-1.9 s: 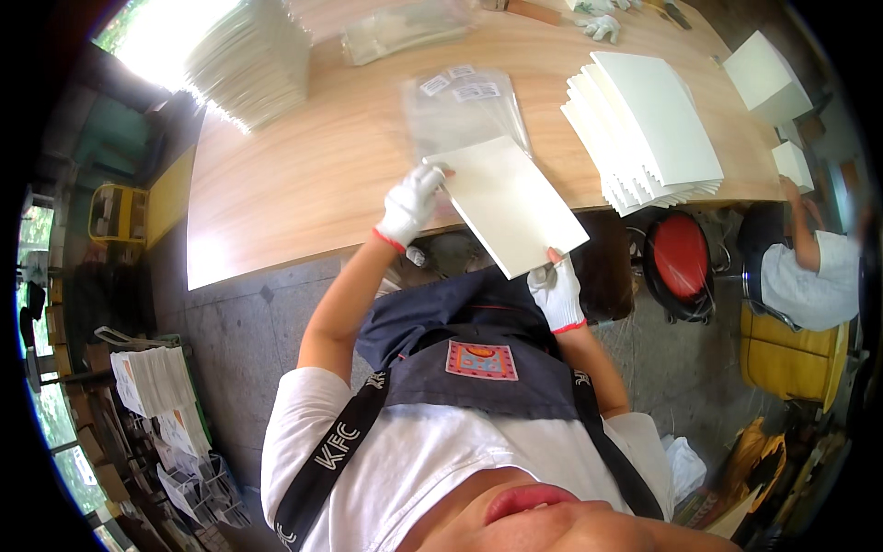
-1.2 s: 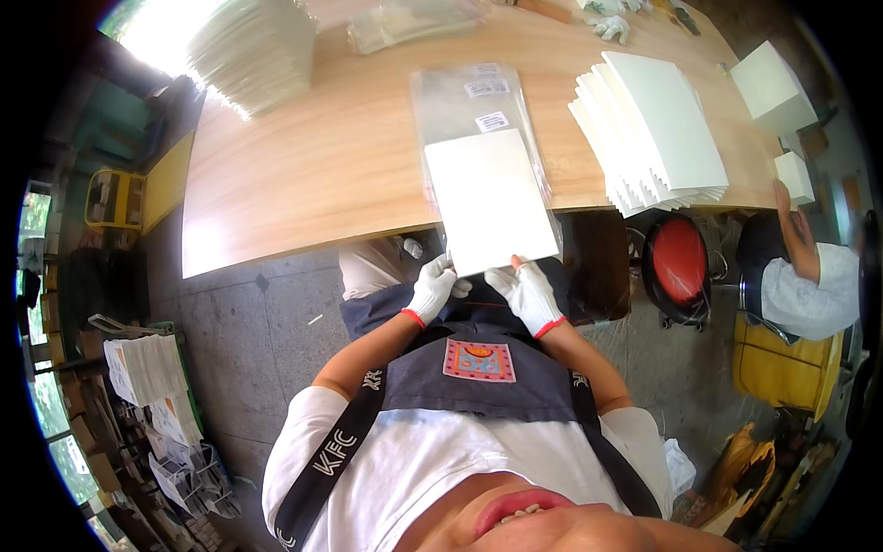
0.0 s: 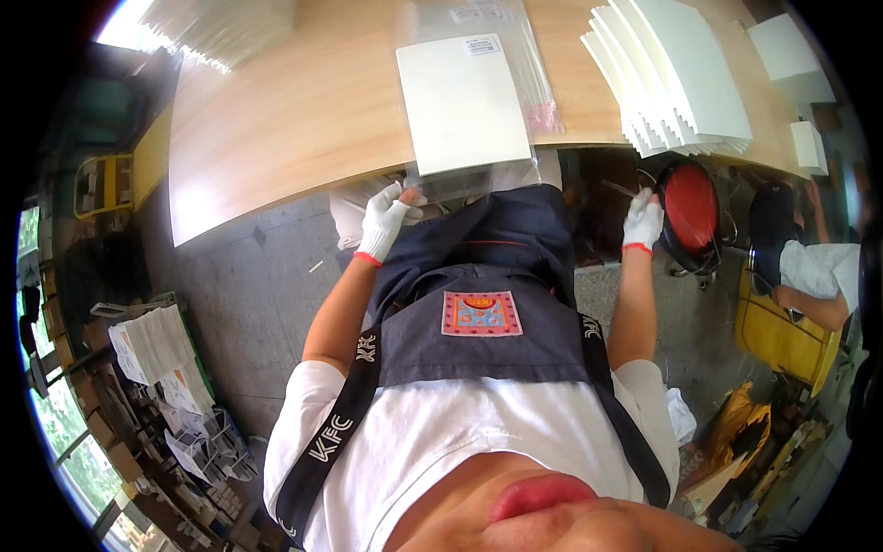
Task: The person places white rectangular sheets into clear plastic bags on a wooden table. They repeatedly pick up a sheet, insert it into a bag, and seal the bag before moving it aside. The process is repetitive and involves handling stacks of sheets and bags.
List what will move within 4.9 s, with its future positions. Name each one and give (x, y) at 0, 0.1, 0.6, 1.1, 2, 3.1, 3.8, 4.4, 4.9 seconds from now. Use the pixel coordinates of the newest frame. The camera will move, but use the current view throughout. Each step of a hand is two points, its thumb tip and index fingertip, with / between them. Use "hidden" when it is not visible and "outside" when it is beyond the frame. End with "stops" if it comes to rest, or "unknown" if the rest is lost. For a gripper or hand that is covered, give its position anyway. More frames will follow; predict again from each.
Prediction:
white rectangular sheet: (462, 103) (462, 105) (451, 117) (442, 127) (311, 140) stops
clear plastic bag: (464, 108) (464, 111) (451, 117) (442, 127) (311, 140) stops
white rectangular sheet: (694, 63) (694, 63) (694, 63) (694, 63) (684, 78) (510, 138) (522, 137) (531, 129) (514, 123)
clear plastic bag: hidden hidden hidden (482, 60) (482, 60) (470, 49) (472, 56) (471, 44) (474, 46)
left hand: (408, 191)/(414, 195) (395, 194)/(396, 187) (412, 196)/(405, 193) (395, 184)/(408, 184) (274, 199)/(269, 198) (413, 94)/(423, 81) (422, 101)/(414, 93) (439, 77)/(445, 68) (439, 105)/(436, 89)
right hand: (599, 204)/(595, 200) (615, 235)/(616, 227) (509, 170)/(518, 168) (585, 153)/(574, 157) (703, 145)/(687, 143) (556, 181)/(551, 169) (566, 185)/(559, 175) (573, 180)/(567, 175) (557, 171)/(552, 160)

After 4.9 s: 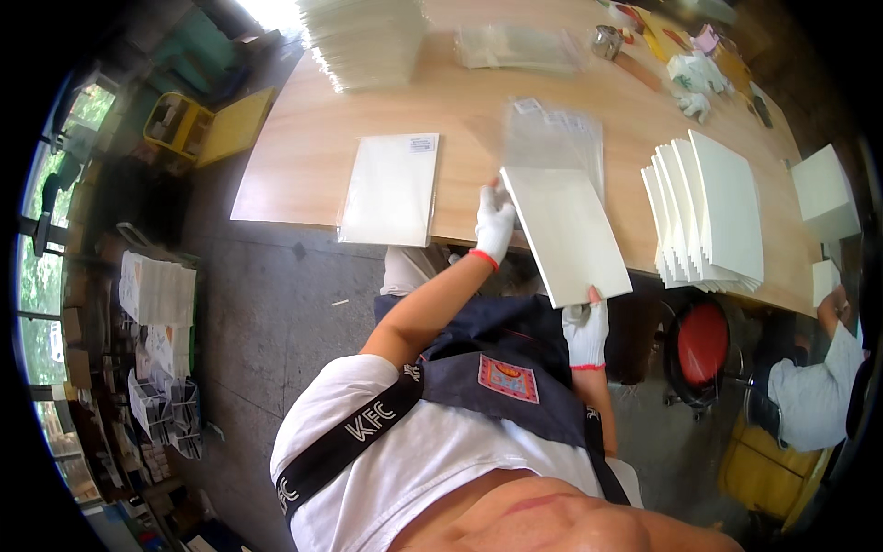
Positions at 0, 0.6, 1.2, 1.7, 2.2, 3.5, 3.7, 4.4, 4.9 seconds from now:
white rectangular sheet: (566, 233) (557, 210) (550, 205) (543, 206) (541, 210) (442, 174) (388, 184) stops
clear plastic bag: (552, 156) (555, 215) (550, 212) (542, 212) (540, 217) (442, 174) (388, 184) stops
left hand: (508, 200)/(510, 185) (513, 279)/(516, 285) (495, 269)/(495, 273) (476, 266)/(483, 270) (469, 267)/(473, 266) (376, 233)/(380, 228) (334, 230)/(334, 224) (347, 210)/(341, 196) (511, 226)/(519, 211)
right hand: (590, 285)/(588, 274) (567, 281)/(556, 269) (529, 260)/(526, 232) (489, 274)/(496, 268) (625, 349)/(628, 351) (494, 243)/(493, 242) (423, 229)/(432, 240) (726, 276)/(710, 274) (725, 279)/(717, 278)

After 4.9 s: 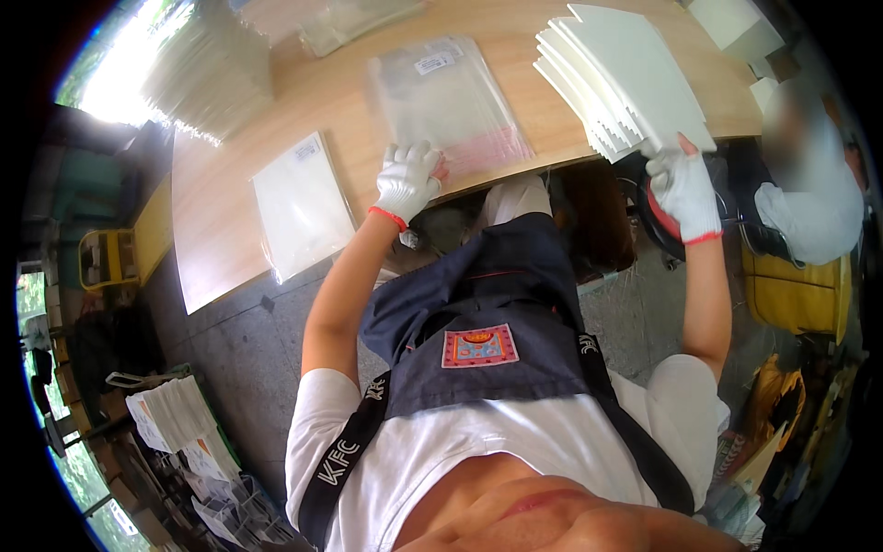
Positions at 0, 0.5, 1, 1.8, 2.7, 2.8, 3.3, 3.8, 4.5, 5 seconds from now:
white rectangular sheet: (643, 76) (544, 163) (504, 189) (488, 183) (471, 186) (470, 185) (479, 175) (455, 147) (454, 149) (451, 156)
clear plastic bag: (444, 108) (431, 102) (437, 102) (429, 124) (438, 137) (437, 136) (473, 165) (457, 153) (456, 156) (453, 162)
left hand: (435, 176)/(435, 159) (422, 167)/(424, 154) (397, 172)/(407, 160) (434, 185)/(429, 172) (442, 232)/(446, 224) (443, 233)/(448, 226) (459, 253)/(463, 256) (430, 232)/(436, 235) (426, 236)/(430, 241) (422, 244)/(429, 251)
right hand: (671, 133)/(663, 135) (629, 203)/(610, 178) (552, 234)/(542, 227) (536, 231)/(528, 226) (506, 247)/(501, 241) (504, 246)/(499, 241) (499, 231)/(493, 229) (468, 235)/(463, 234) (444, 241)/(449, 232) (594, 198)/(592, 200)

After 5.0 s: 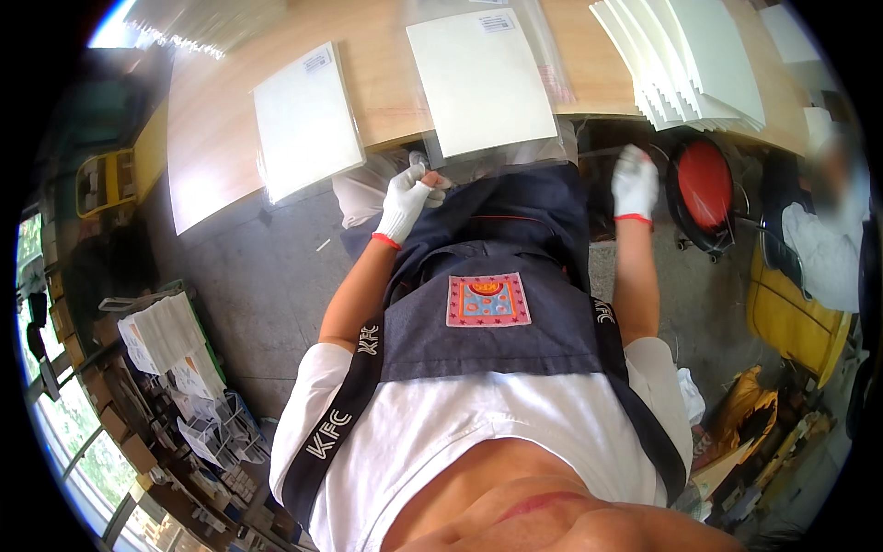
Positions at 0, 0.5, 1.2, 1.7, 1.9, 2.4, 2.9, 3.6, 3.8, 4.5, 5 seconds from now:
white rectangular sheet: (480, 83) (483, 81) (425, 78) (307, 116) stops
clear plastic bag: (481, 90) (483, 85) (425, 78) (307, 116) stops
white rectangular sheet: (717, 55) (717, 55) (717, 55) (717, 55) (717, 55) (717, 55) (714, 56) (589, 114) (524, 162) (521, 121) (510, 106)
clear plastic bag: hidden hidden (487, 32) (487, 32) (487, 32) (487, 32) (487, 32) (474, 13) (487, 22) (482, 25) (503, 79)
left hand: (433, 172)/(440, 180) (441, 165)/(445, 162) (376, 152)/(367, 139) (281, 184)/(276, 174) (275, 176)/(268, 168) (292, 150)/(271, 137) (468, 103)/(467, 81) (446, 93)/(444, 75) (438, 88)/(442, 73) (434, 100)/(438, 77) (471, 159)/(480, 155)
right hand: (626, 160)/(623, 161) (549, 147)/(551, 137) (503, 129)/(498, 128) (361, 142)/(368, 150) (365, 134)/(370, 144) (720, 118)/(701, 109) (723, 118)/(711, 113) (671, 167)/(656, 141) (605, 179)/(584, 165) (570, 171)/(563, 160) (548, 153)/(542, 148)

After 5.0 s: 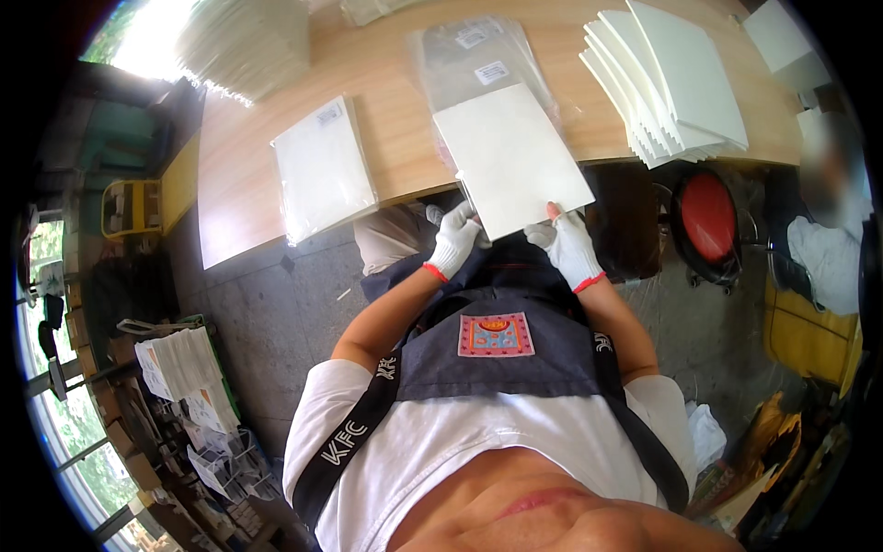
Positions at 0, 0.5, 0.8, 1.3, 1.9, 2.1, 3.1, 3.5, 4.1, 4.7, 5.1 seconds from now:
white rectangular sheet: (512, 160) (490, 125) (492, 125) (488, 131) (480, 146) (477, 148) (323, 169) stops
clear plastic bag: (502, 135) (491, 131) (493, 132) (490, 138) (481, 146) (478, 148) (323, 169) stops
white rectangular sheet: (693, 73) (693, 73) (693, 73) (693, 73) (693, 73) (693, 73) (693, 73) (698, 88) (693, 107) (549, 188) (529, 175)
left hand: (480, 212)/(488, 207) (455, 210)/(459, 211) (450, 212)/(459, 213) (441, 213)/(443, 210) (444, 215)/(442, 210) (435, 205)/(432, 204) (288, 236)/(271, 229) (441, 178)/(441, 161) (455, 164)/(452, 145) (435, 156)/(442, 142) (446, 167)/(461, 150)
right hand: (550, 202)/(545, 198) (492, 212)/(485, 210) (467, 214)/(471, 206) (629, 245)/(626, 242) (539, 187)/(549, 188) (555, 174)/(555, 188) (558, 153)/(543, 151) (707, 133)/(694, 124) (701, 162)/(694, 161) (603, 225)/(590, 212) (559, 227)/(549, 229)

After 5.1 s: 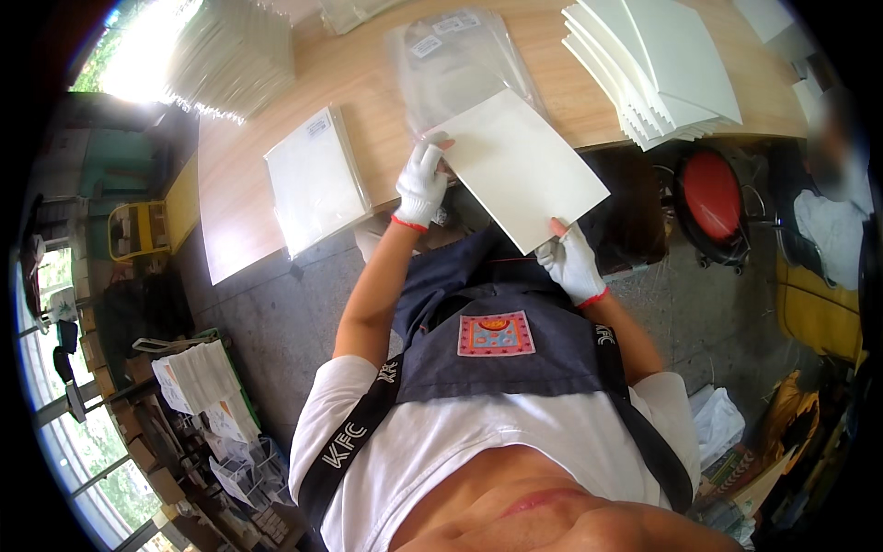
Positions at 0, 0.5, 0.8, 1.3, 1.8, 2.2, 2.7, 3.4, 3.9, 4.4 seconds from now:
white rectangular sheet: (517, 168) (501, 158) (477, 122) (473, 120) (472, 126) (469, 131) (439, 144) (311, 181) stops
clear plastic bag: (458, 88) (480, 128) (477, 125) (475, 126) (473, 132) (469, 131) (439, 144) (311, 181) stops
white rectangular sheet: (684, 54) (684, 54) (684, 54) (684, 54) (684, 54) (684, 54) (684, 54) (684, 54) (687, 54) (641, 53)
left hand: (438, 167)/(450, 149) (471, 211)/(482, 201) (466, 208)/(473, 211) (443, 210)/(452, 217) (426, 216)/(425, 208) (445, 213)/(438, 213) (401, 203)/(399, 209) (280, 255)/(266, 249) (432, 165)/(435, 143) (420, 139)/(431, 123)
right hand: (556, 218)/(546, 221) (535, 211)/(527, 203) (516, 192)/(501, 185) (455, 215)/(460, 206) (618, 240)/(624, 234) (534, 179)/(538, 171) (510, 176)/(509, 176) (509, 139)/(493, 150) (738, 110)/(729, 110) (706, 100)/(695, 89)

